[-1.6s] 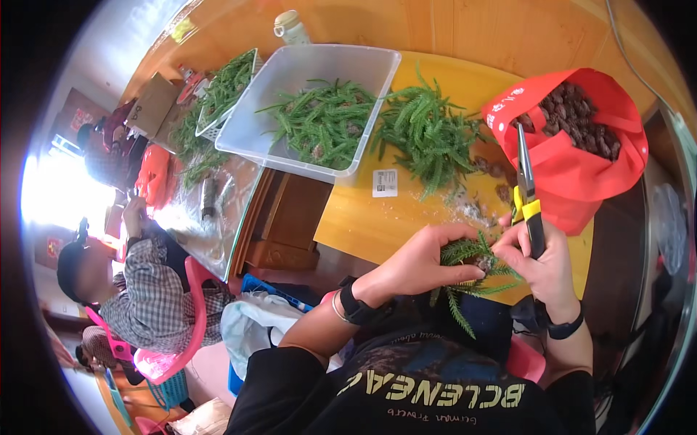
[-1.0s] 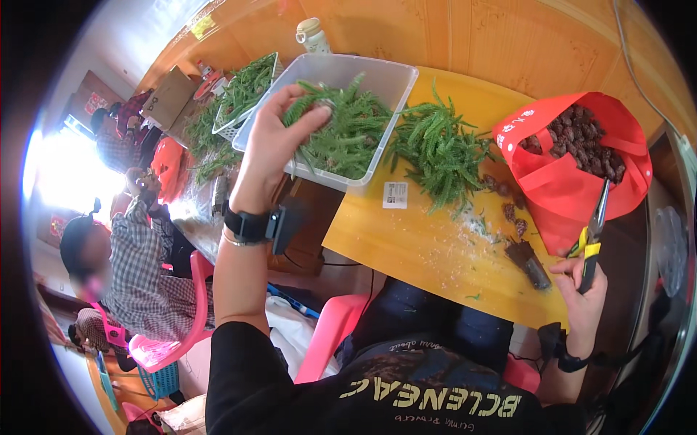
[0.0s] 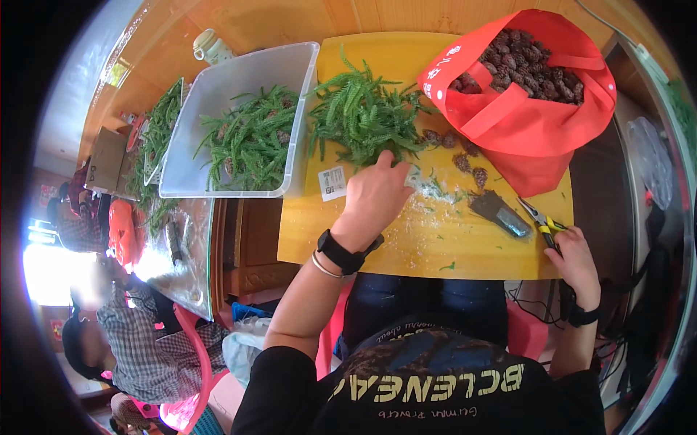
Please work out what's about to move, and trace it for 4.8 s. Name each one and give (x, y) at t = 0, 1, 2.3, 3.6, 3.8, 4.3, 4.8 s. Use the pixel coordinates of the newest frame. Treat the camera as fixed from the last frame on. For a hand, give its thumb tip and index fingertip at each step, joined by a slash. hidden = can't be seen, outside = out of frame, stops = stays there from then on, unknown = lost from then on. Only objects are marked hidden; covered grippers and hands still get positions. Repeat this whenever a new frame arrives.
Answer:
yellow and black needle-nose pliers: (542, 224) hidden (556, 224) stops
small brown pine cone: (462, 163) hidden (449, 204) (446, 222) (444, 228) (439, 236) (439, 254)
left hand: (410, 190)/(409, 170) (456, 174)/(462, 163) (459, 227)/(445, 187) (425, 210)/(449, 202) (426, 215)/(449, 209) (425, 226)/(446, 219) (443, 239)/(447, 238)
right hand: (552, 250)/(559, 245) (477, 187)/(479, 183) (482, 216)/(477, 206) (477, 215)/(478, 209) (477, 217)/(479, 211) (481, 230)/(473, 217) (469, 240)/(436, 227)

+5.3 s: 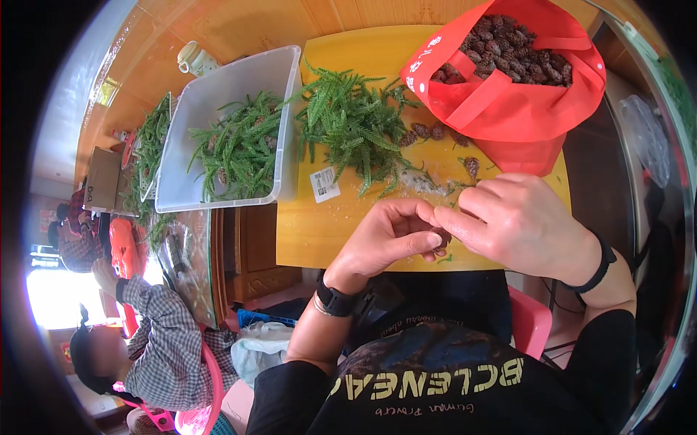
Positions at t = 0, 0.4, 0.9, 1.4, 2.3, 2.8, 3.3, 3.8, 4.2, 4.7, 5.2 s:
small brown pine cone: (439, 246) (434, 216) (434, 214) (440, 214) (423, 215) (423, 219) (423, 229) (424, 235) (440, 236) (442, 235) (432, 223)
thin brown wire: hidden (457, 211) (454, 209) (453, 209) (450, 208) (439, 215) (446, 213) (454, 211) (461, 218) (444, 207) (428, 197)
left hand: (438, 241)/(442, 229) (432, 218)/(436, 205) (426, 211)/(435, 198) (436, 217)/(436, 205) (419, 215)/(421, 206) (407, 214)/(416, 208) (409, 220)/(419, 219) (416, 225)/(430, 221) (432, 229)/(442, 224) (438, 234)/(444, 227) (439, 222)/(443, 216)
right hand: (470, 223)/(450, 210) (482, 212)/(459, 179) (469, 206)/(465, 193) (454, 192)/(455, 187) (484, 173)/(472, 161) (453, 216)/(460, 200) (441, 227)/(433, 197) (449, 238)/(430, 214) (446, 245)/(449, 222) (449, 243)/(455, 225) (443, 220)/(455, 213)

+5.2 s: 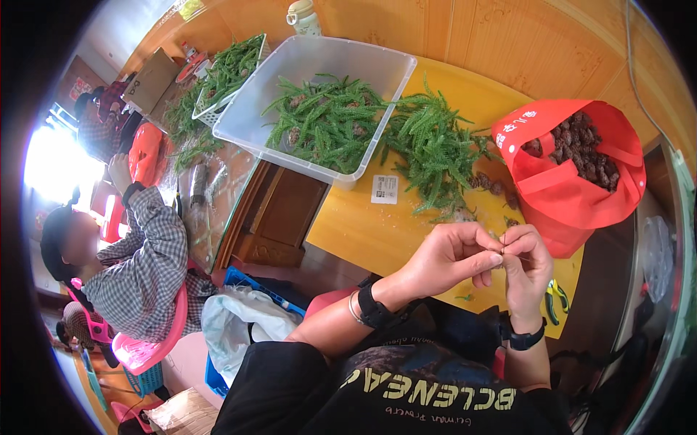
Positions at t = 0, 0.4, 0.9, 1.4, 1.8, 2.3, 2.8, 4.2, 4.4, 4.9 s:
yellow and black needle-nose pliers: (553, 289) (553, 289) (553, 289) (553, 289) (550, 281) (552, 290) (556, 296) (515, 260) stops
small brown pine cone: (489, 256) (484, 247) (481, 253) (485, 250) (470, 235) (464, 223) (472, 236) (483, 234) stops
thin brown wire: (493, 235) (485, 226) (487, 230) (490, 230) (488, 227) (481, 211) (490, 225) (487, 210) (483, 209) (482, 210)
left hand: (495, 258)/(497, 254) (479, 244)/(483, 241) (472, 244)/(483, 243) (483, 250)/(485, 242) (466, 224)/(470, 219) (448, 207)/(460, 203) (461, 223)/(469, 217) (476, 230)/(480, 213) (474, 235)/(481, 223) (477, 237)/(477, 224)
right hand: (496, 258)/(505, 256) (492, 247)/(498, 244) (490, 259)/(498, 254) (498, 251)/(502, 245) (543, 298)/(554, 284) (553, 309)/(565, 299) (550, 317)/(553, 313) (505, 285)/(524, 288) stops

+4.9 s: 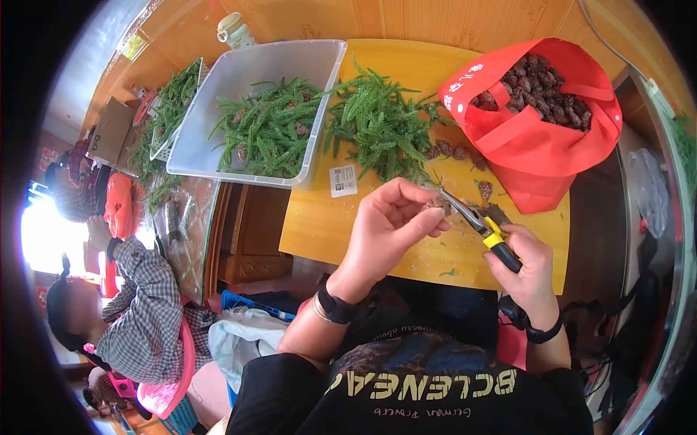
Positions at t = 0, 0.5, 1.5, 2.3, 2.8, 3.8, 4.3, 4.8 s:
yellow and black needle-nose pliers: (488, 231) (487, 231) (534, 237) stops
small brown pine cone: (438, 209) (430, 200) (444, 233) (481, 225) (485, 233) (480, 220) (487, 218) (487, 221)
thin brown wire: (439, 183) (437, 179) (460, 236) hidden hidden (496, 209) (506, 208) (508, 215)
small green pine sprig wreath: hidden hidden hidden (413, 178) (425, 194) (425, 211) (445, 212) (438, 233)
left hand: (437, 214)/(435, 200) (434, 212)/(425, 197) (445, 240)/(453, 218) (429, 205)/(410, 166) (409, 189)/(410, 180) (394, 199)/(414, 196) (444, 245)/(440, 204) (441, 247)/(440, 210)
right hand: (486, 256)/(507, 253) (494, 263)/(503, 262) (537, 263)/(547, 256) (496, 212)/(477, 212) (498, 218)/(476, 223) (452, 230)/(467, 216) (457, 226)/(476, 211) (462, 226)/(477, 215)

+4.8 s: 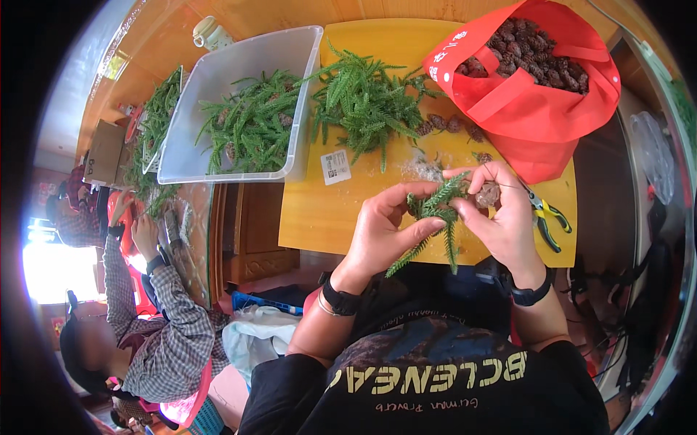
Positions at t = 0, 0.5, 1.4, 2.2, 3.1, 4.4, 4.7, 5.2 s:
small green pine sprig wreath: (436, 212) (435, 215) (432, 215) (435, 220) (438, 226) (432, 214) (432, 209) (442, 215)
left hand: (440, 226)/(436, 187) (438, 222)/(436, 184) (415, 193)/(432, 186) (431, 220)/(443, 186) (434, 225)/(454, 199) (430, 216)/(427, 193) (434, 214)/(427, 177) (434, 213)/(434, 172)
right hand: (461, 202)/(475, 189) (456, 209)/(477, 197) (458, 208)/(478, 195) (460, 203)/(480, 196) (459, 205)/(482, 197) (474, 222)/(475, 203) (492, 215)/(492, 192) (474, 240)/(478, 232)

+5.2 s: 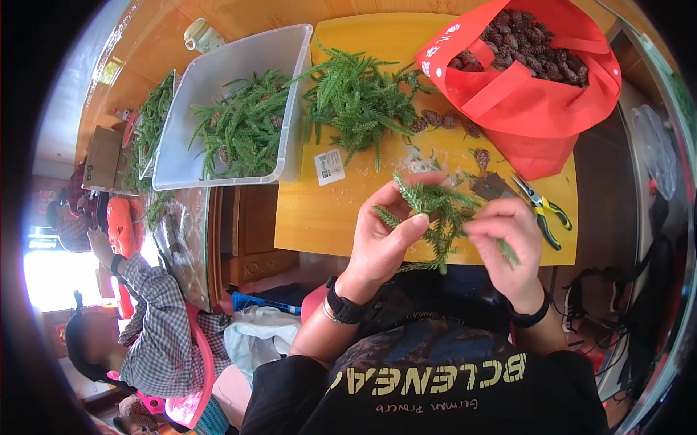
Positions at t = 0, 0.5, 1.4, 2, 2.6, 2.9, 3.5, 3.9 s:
yellow and black needle-nose pliers: (539, 203) (539, 203) (542, 209) (534, 223) (467, 225) (462, 229) (455, 229) (452, 222)
small green pine sprig wreath: (436, 216) (437, 233) (452, 233) (456, 225) (445, 233) (443, 231) stops
left hand: (427, 216)/(428, 172) (453, 250)/(456, 193) (439, 229)/(451, 191) (447, 227)/(453, 175) (446, 247)/(442, 172) (443, 254)/(439, 175) (442, 253)/(436, 181) (437, 242)/(433, 180)
right hand: (470, 241)/(474, 233) (457, 226)/(478, 192) (548, 236)/(555, 203) (523, 267)/(532, 250) (479, 270)/(499, 251) (473, 269)/(493, 251) (478, 268)/(489, 245) (473, 260)/(482, 232)

